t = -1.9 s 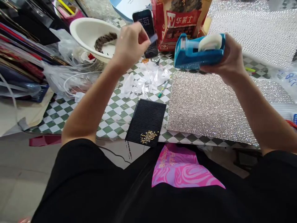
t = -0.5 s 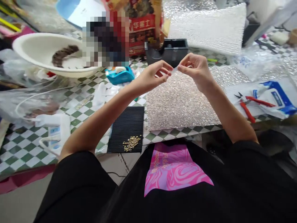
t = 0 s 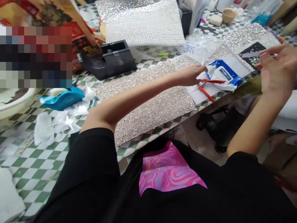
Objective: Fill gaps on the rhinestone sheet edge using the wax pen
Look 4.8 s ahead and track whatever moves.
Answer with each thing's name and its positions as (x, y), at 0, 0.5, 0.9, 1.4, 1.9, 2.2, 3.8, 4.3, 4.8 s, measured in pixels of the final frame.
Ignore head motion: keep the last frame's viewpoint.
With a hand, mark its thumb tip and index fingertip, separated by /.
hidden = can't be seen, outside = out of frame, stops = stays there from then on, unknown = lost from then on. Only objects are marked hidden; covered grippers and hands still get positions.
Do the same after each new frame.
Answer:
blue and white wet wipes pack: (223, 76) (224, 76) (223, 77) (220, 55) (217, 57) stops
left hand: (199, 81)/(207, 73) (233, 72)/(235, 74) (226, 74)/(230, 74) (223, 47)/(222, 42) (234, 75)/(239, 74) (233, 81)/(239, 77) (237, 83)/(242, 80) (104, 82)/(119, 77) (45, 101)/(58, 98)
right hand: (253, 57)/(261, 56) (250, 72)/(255, 68) (257, 71)/(263, 68) (247, 74)/(252, 71) (245, 72)/(248, 72) (246, 73)/(248, 72) unknown

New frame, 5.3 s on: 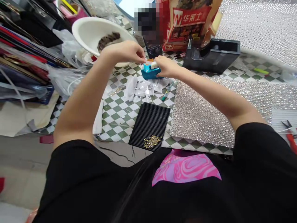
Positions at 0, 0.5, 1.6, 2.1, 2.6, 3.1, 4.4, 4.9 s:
piece of clear tape: hidden (139, 64) outside (259, 154) (265, 153) (265, 152) (262, 148) (263, 146)
left hand: (144, 64)/(141, 65) (141, 61)/(135, 60) (208, 143)/(214, 138) (238, 145)/(259, 140) (248, 149)/(257, 143) (240, 147)/(253, 149) (240, 147)/(258, 150) (240, 146)/(259, 148)
right hand: (157, 77)/(153, 68) (158, 78)/(155, 69) outside (263, 156)/(262, 154) (272, 158)/(268, 152) (271, 155)/(267, 151) (263, 141)/(268, 149) (260, 140)/(270, 143)

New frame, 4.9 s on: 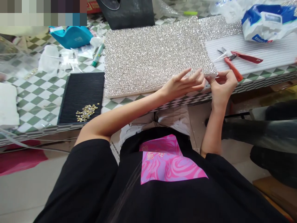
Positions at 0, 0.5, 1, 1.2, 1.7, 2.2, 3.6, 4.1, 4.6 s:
silver rhinestone sheet: (158, 58) (158, 58) (158, 58) (158, 58) (158, 56) (164, 64) (155, 71) (154, 74) (151, 77)
left hand: (187, 88)/(204, 83) (187, 86)/(205, 82) (185, 99)/(196, 97) (171, 109)/(178, 105) (93, 63)/(109, 56) (115, 29)/(122, 35) (105, 17)/(114, 33) (105, 26)/(111, 39) (104, 27)/(109, 41)
right hand: (204, 75)/(214, 75) (211, 77)/(215, 73) unknown

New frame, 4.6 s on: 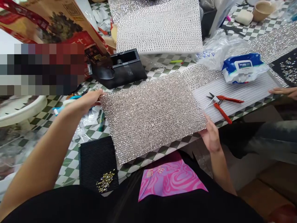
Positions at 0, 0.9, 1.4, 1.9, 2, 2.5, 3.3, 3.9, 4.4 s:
left hand: (103, 90)/(109, 97) (94, 114)/(102, 101) (84, 130)/(89, 131) (64, 125)/(78, 122) (68, 108)/(81, 106) (107, 80)/(103, 63) (77, 136)/(86, 129) (71, 132)/(81, 124) (71, 136)/(82, 129)
right hand: (207, 121)/(201, 112) (196, 100)/(192, 105) (137, 70)/(132, 66) (129, 65)/(131, 65) (128, 63)/(131, 66) (132, 64)/(128, 65) (232, 91)/(222, 85) (215, 94)/(208, 89) (198, 59)/(191, 64)

